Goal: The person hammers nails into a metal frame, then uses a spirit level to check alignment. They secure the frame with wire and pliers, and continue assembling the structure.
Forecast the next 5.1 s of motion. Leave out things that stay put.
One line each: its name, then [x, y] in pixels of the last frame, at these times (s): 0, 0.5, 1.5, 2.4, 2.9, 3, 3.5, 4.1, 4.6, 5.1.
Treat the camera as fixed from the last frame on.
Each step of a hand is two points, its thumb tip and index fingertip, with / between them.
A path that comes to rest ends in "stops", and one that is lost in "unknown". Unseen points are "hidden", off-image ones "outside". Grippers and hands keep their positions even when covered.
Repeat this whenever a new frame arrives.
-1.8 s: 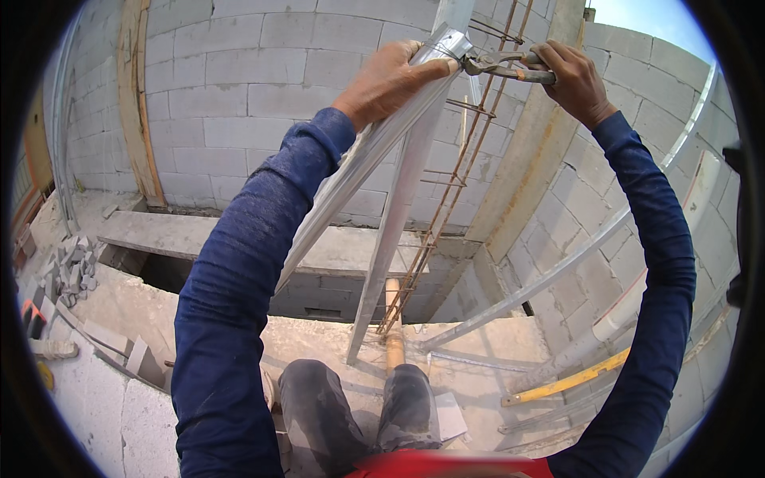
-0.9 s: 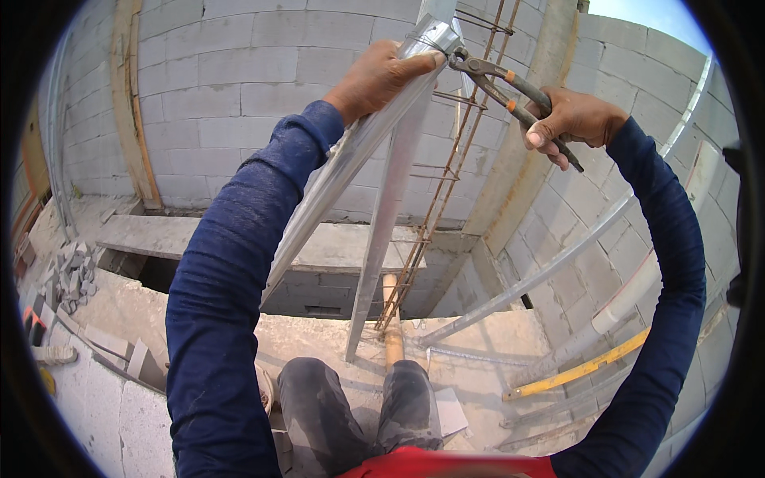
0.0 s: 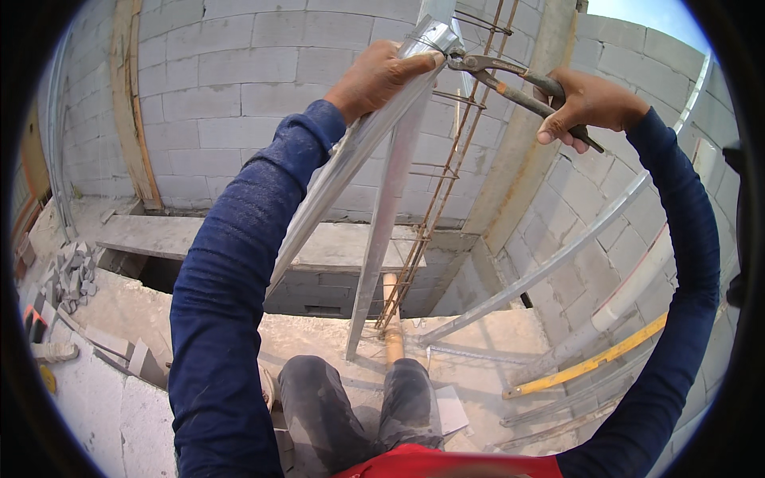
steel pincer pliers: [514, 84] [508, 50] [506, 94] [477, 235] [430, 374] [425, 379] stops
left hand: [437, 63]/[425, 83] [438, 65]/[424, 82] [436, 65]/[428, 81] [399, 132]/[383, 128] [274, 226]/[251, 217] [260, 239]/[238, 230] [261, 248]/[235, 235] [284, 242]/[252, 220] [298, 228]/[263, 200] [289, 328]/[269, 327]
right hand: [539, 133]/[556, 121] [533, 47]/[535, 31] [512, 143]/[533, 131] [495, 224]/[467, 224] [427, 384]/[434, 386] [428, 385]/[435, 389] [262, 388]/[263, 386] [244, 403]/[243, 398] [237, 388]/[236, 390] [310, 365]/[294, 369]

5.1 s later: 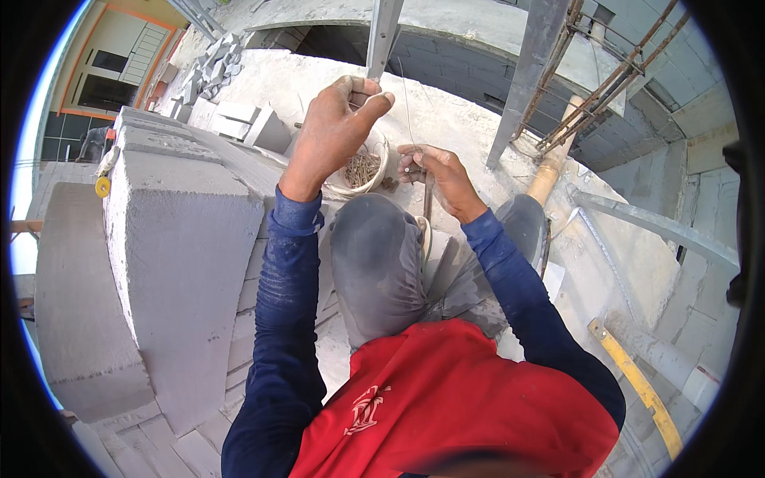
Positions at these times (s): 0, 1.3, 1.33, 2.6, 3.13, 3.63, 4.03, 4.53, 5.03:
thin tie wire: [408, 114] [527, 267] [526, 267] [527, 231] [539, 246] [545, 250] [540, 249] [557, 250] [539, 258]
left hand: [385, 97]/[369, 92] [496, 288]/[495, 291] [497, 286]/[496, 289] [521, 225]/[522, 242] [525, 225]/[535, 234] [528, 242]/[527, 246] [533, 253]/[533, 269] [530, 262]/[528, 262] [518, 263]/[523, 255]
right hand: [418, 154]/[400, 153] [563, 249]/[555, 240] [565, 247]/[558, 238] [541, 235]/[536, 233] [556, 259]/[550, 269] [565, 257]/[564, 273] [567, 234]/[569, 243] [590, 237]/[597, 232] [551, 257]/[556, 249]

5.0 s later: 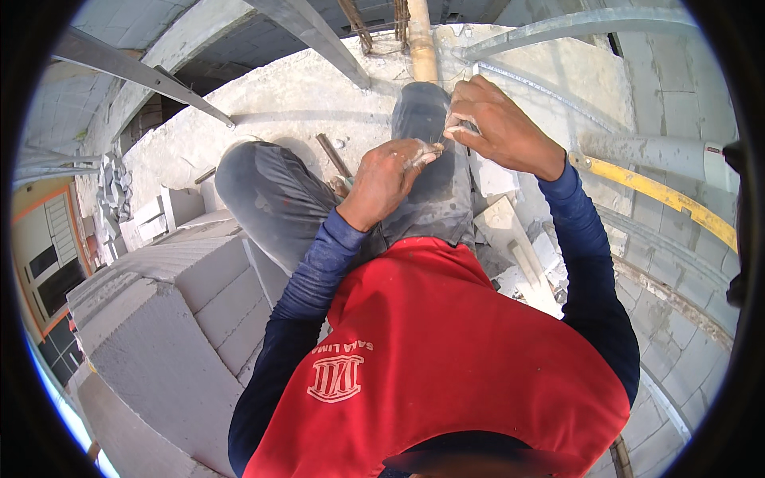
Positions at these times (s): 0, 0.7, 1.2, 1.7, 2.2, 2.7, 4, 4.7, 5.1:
thin tie wire: [445, 141] [436, 138] [433, 141] [433, 125] [428, 128] [414, 125] [427, 122] [434, 124] [438, 140]
small steel nail: [435, 148] hidden hidden [427, 126] hidden hidden [417, 116] [428, 119] [435, 136]
left hand: [428, 160]/[429, 149] [431, 149]/[424, 147] [424, 139]/[429, 148] [420, 119]/[427, 130] [406, 111]/[419, 117] [395, 102]/[407, 105] [410, 111]/[403, 115] [420, 116]/[417, 117] [425, 129]/[423, 134]
right hand: [454, 132]/[456, 120] [445, 135]/[448, 122] [453, 141]/[450, 133] [452, 132]/[454, 124] [440, 138]/[444, 133] [424, 141]/[424, 141] [448, 125]/[440, 125] [452, 132]/[450, 128] [458, 144]/[455, 136]

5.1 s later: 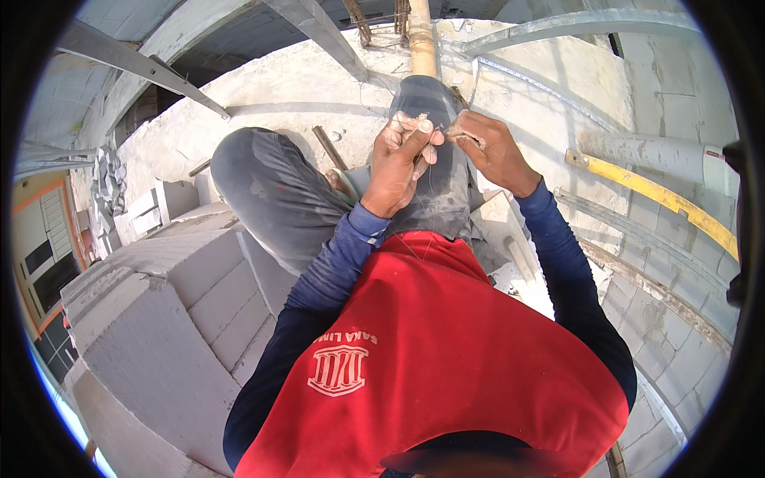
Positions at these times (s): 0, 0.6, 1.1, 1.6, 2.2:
small steel nail: [435, 129] [427, 121] [420, 130] [421, 113] [425, 126]
left hand: [425, 122]/[423, 127] [422, 118]/[414, 119] [407, 116]/[421, 122] [410, 110]/[419, 111] [417, 119]/[415, 124]
right hand: [458, 138]/[455, 130] [461, 142]/[463, 135] [468, 107]/[473, 111] [425, 134]/[427, 137] [443, 130]/[448, 122]

